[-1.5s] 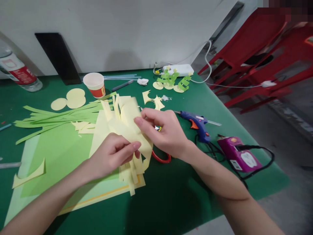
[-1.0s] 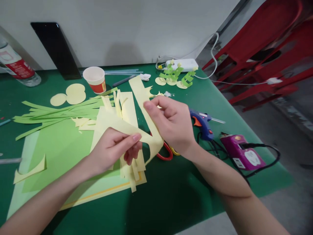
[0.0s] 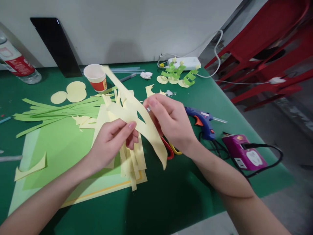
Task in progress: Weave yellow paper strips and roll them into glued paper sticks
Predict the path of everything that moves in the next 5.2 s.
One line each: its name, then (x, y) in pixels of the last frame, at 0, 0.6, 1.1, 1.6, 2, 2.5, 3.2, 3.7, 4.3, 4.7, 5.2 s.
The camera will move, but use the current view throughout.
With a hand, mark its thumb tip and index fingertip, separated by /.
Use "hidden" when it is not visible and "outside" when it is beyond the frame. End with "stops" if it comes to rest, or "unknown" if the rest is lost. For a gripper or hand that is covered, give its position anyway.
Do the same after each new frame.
long yellow paper strip: (142, 117) (142, 125) (140, 123) (139, 119) (138, 116) (146, 108) (132, 113) (139, 120) (140, 123) (142, 125) (142, 126)
left hand: (136, 125)/(136, 142) (140, 131)/(140, 150) (130, 118)/(132, 137) (137, 127)/(137, 146) (135, 123)/(134, 141) (133, 122)/(134, 139) (132, 123)/(132, 137) (132, 127)/(134, 144) (141, 136)/(143, 149) (141, 141)/(139, 155) (143, 137)/(144, 150)
right hand: (144, 101)/(147, 115) (140, 109)/(145, 119) (140, 111)/(145, 122) (141, 107)/(142, 118) (138, 110)/(142, 117) (149, 97)/(152, 105) (134, 121)/(145, 127) (137, 141)/(135, 142) (138, 142)/(132, 146) (139, 149)/(140, 148) (138, 147)/(136, 145)

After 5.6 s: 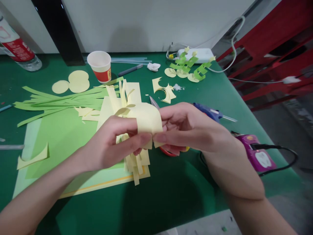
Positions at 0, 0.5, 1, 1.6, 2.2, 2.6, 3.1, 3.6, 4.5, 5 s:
long yellow paper strip: (155, 121) (157, 93) (130, 126) (150, 96) (153, 93) (153, 94) (151, 94) (129, 102) (99, 88) (90, 85)
long yellow paper strip: hidden hidden hidden (126, 114) (124, 113) (129, 126) (129, 126) (129, 126) hidden hidden
left hand: (149, 134)/(144, 153) (124, 103)/(129, 115) (126, 97)/(133, 114) (131, 120)/(124, 134) (120, 120)/(120, 122) (133, 126)/(127, 125) (134, 124)/(130, 125) (105, 118)/(103, 124) (91, 109)/(98, 100) (88, 104)/(93, 101)
right hand: (153, 142)/(148, 147) (157, 118)/(162, 121) (133, 150)/(141, 149) (145, 97)/(149, 104) (150, 96)/(151, 100) (152, 94)/(152, 99) (151, 89)/(154, 93) (139, 103)/(142, 106) (134, 121)/(137, 122) (139, 121)/(147, 121)

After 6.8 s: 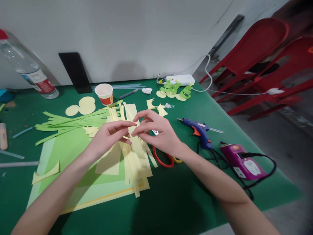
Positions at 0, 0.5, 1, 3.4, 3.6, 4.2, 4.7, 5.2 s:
long yellow paper strip: (134, 134) (134, 134) (143, 133) (154, 127) (153, 134) (152, 124) stops
left hand: (130, 129)/(137, 127) (126, 126)/(124, 117) (128, 138)/(131, 137) unknown
right hand: (138, 132)/(134, 139) (128, 150)/(129, 134) (145, 138)/(147, 140) (167, 125)/(174, 116) (168, 127)/(177, 113) (158, 125)/(164, 123) (158, 123)/(163, 124) (156, 123)/(161, 124)

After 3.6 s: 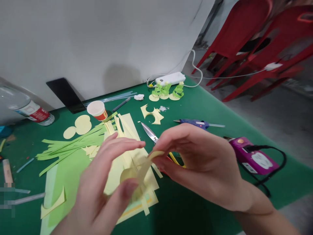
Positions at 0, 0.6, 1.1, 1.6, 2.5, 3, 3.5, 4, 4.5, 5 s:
long yellow paper strip: (141, 171) (140, 155) (140, 155) (139, 157) (140, 154) (147, 127) (148, 130) (142, 154) (138, 156) (138, 162)
left hand: (130, 185)/(134, 163) (141, 161)/(146, 166) (140, 161)/(141, 168) (142, 160)/(146, 168) (142, 160)/(147, 170) (128, 141)/(130, 146) (124, 145)/(121, 158) (135, 161)/(125, 170) (129, 157)/(129, 166) (129, 158)/(129, 176)
right hand: (154, 161)/(157, 153) (145, 159)/(149, 159) (145, 156)/(149, 158) (143, 155)/(148, 158) (142, 156)/(145, 162) (164, 115)/(169, 122) (165, 117)/(170, 125) (145, 156)/(139, 148) (143, 157)/(144, 165) (144, 161)/(149, 174)

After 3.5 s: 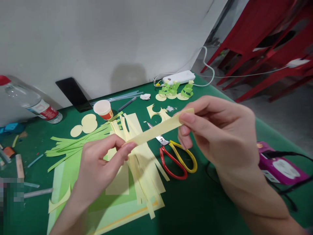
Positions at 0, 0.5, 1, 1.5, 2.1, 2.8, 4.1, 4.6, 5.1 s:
long yellow paper strip: (157, 130) (150, 154) (146, 157) (146, 164) (144, 157) (143, 145) (144, 152) stops
left hand: (132, 144)/(128, 158) (142, 161)/(132, 171) (136, 157)/(136, 167) (137, 158)/(137, 177) (136, 154)/(137, 168) (138, 149)/(145, 149) (137, 151)/(144, 150) (141, 154)/(145, 154) (137, 152)/(141, 155)
right hand: (178, 116)/(184, 124) (154, 157)/(147, 148) (152, 158)/(153, 167) (153, 163)/(158, 177) (147, 162)/(154, 178) (146, 146)/(145, 151) (151, 148)/(151, 156) (149, 148)/(147, 154) (152, 145)/(148, 152)

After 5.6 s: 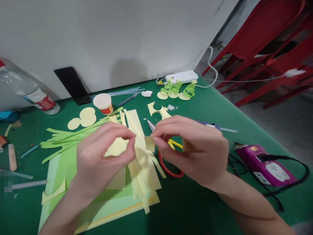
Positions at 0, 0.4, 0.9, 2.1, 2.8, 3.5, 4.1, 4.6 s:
scissors with red and yellow handles: (167, 146) (167, 146) (167, 146) (165, 146) (210, 129) (181, 153) (189, 151) (185, 153)
long yellow paper strip: (147, 143) (147, 130) (148, 137) (154, 133) (119, 112) (113, 106) (112, 105) (119, 108)
left hand: (129, 138)/(134, 139) (149, 134)/(154, 138) (146, 142)/(151, 142) (141, 145)/(143, 167) (113, 127)/(118, 139) (110, 116)/(118, 125) (109, 117)/(117, 125) (115, 120)/(121, 133)
right hand: (157, 137)/(157, 145) (151, 125)/(155, 122) (157, 121)/(162, 119) (166, 156)/(164, 145) (188, 142)/(171, 133) (180, 169)/(175, 223) (187, 165)/(190, 213) (182, 168)/(186, 224)

